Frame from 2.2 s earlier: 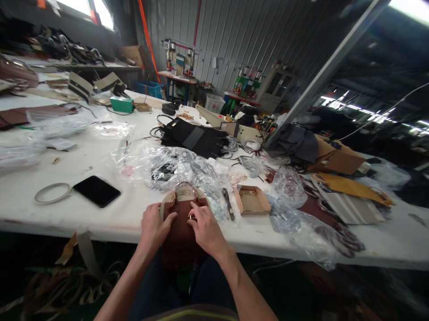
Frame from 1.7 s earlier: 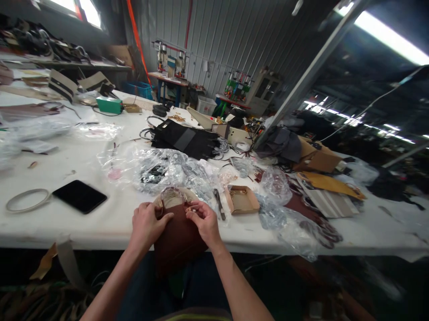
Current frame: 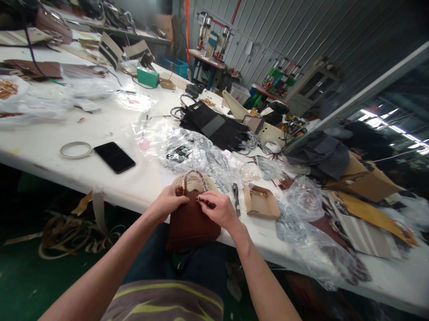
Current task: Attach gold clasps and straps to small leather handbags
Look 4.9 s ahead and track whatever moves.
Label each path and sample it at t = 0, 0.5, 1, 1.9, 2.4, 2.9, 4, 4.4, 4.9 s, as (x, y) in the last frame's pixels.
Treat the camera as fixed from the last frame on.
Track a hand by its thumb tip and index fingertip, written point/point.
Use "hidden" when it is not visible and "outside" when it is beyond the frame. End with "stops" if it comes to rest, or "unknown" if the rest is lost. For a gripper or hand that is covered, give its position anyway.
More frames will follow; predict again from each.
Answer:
right hand: (202, 202)/(195, 198) (199, 201)/(194, 203) (198, 202)/(193, 207) (202, 202)/(196, 203) (200, 202)/(196, 206) stops

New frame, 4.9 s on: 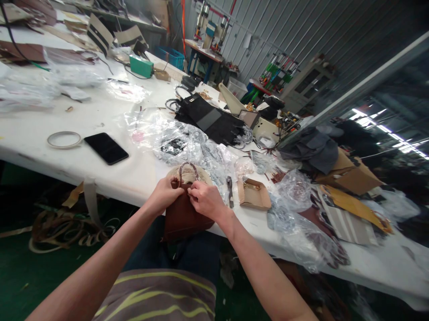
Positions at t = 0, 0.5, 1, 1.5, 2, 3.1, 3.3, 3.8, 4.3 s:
brown leather handbag panel with beige backing: (187, 213) (188, 214) (192, 211) (191, 210) (190, 210) (200, 197) (199, 196) (199, 198) (186, 201)
gold turn-lock clasp: (190, 191) (192, 192) (194, 198) (192, 194) (191, 189) (195, 180) (193, 180) (192, 181) (186, 181)
left hand: (185, 191)/(185, 185) (191, 189)/(186, 182) (196, 194)/(188, 181) (194, 191)/(189, 185) (190, 191)/(181, 182) unknown
right hand: (190, 195)/(190, 198) (197, 190)/(199, 176) (197, 194)/(200, 189) (196, 190)/(201, 189) (199, 180)/(204, 181) (211, 174)/(210, 173) (207, 173)/(207, 173) (209, 175)/(207, 176) (207, 175)/(203, 176)

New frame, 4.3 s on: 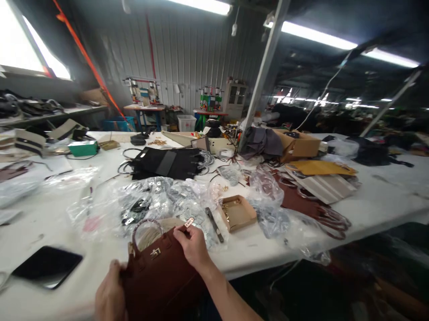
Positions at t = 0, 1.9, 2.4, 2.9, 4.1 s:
brown leather handbag panel with beige backing: (163, 279) hidden hidden (166, 283) (152, 307)
small gold strap loop: hidden hidden (249, 183) (156, 249) (135, 266)
right hand: (176, 230)/(174, 232) (252, 191)/(259, 193) (251, 187)/(249, 186) (156, 256)/(153, 255) (135, 268)/(135, 269)

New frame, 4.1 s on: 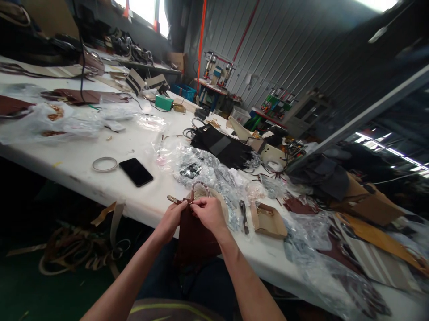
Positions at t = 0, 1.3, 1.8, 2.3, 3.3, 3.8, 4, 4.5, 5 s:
brown leather handbag panel with beige backing: (197, 235) hidden (206, 223) (207, 229) (206, 231) (207, 232) (209, 232) (211, 229) (212, 228)
small gold strap loop: hidden hidden (265, 193) (273, 194) (223, 206) (222, 207) (227, 215) (241, 237) (240, 239)
right hand: (192, 204)/(190, 205) (272, 187)/(267, 190) (263, 191)/(266, 192) (276, 183)/(274, 187) (225, 207)/(221, 205) (223, 210)/(219, 203) (240, 199)/(236, 194) (244, 245)/(239, 236) (243, 244)/(237, 238)

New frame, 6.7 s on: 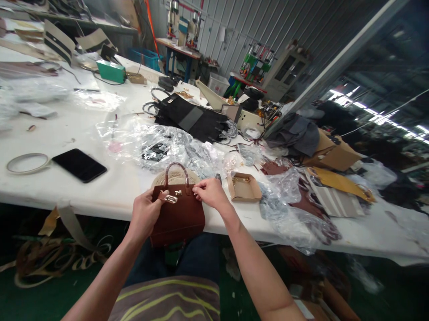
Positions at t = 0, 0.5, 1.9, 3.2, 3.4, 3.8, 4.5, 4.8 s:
brown leather handbag panel with beige backing: (178, 216) (177, 215) (169, 220) (208, 264) (195, 266) (167, 253) (179, 221) (177, 211)
left hand: (171, 192)/(169, 189) (169, 194)/(169, 191) (154, 198)/(162, 190) unknown
right hand: (195, 191)/(191, 193) (201, 193)/(212, 181) (190, 188)/(190, 181) (300, 183)/(272, 163) (277, 189)/(262, 173) (208, 227)/(209, 216) (200, 198)/(201, 196) (193, 181)/(196, 183)

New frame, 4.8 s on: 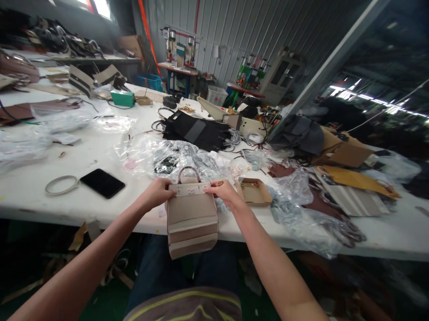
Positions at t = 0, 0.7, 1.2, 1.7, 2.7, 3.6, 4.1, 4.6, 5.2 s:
small metal backing plate: hidden hidden hidden hidden hidden (169, 168) (178, 161) (192, 199) (196, 199)
left hand: (177, 192)/(173, 195) (173, 197)/(171, 198) (173, 196)/(173, 197) (174, 194)/(177, 189) (176, 194)/(178, 193) (172, 198)/(176, 194) (172, 198)/(177, 194) (174, 198)/(179, 194) (183, 192)/(180, 181)
right hand: (203, 189)/(207, 191) (203, 193)/(202, 194) (203, 194)/(205, 192) (203, 194)/(203, 188) (205, 191)/(201, 185) (168, 171)/(171, 168) (176, 162)/(177, 160) (194, 201)/(193, 201) (197, 199)/(196, 199)

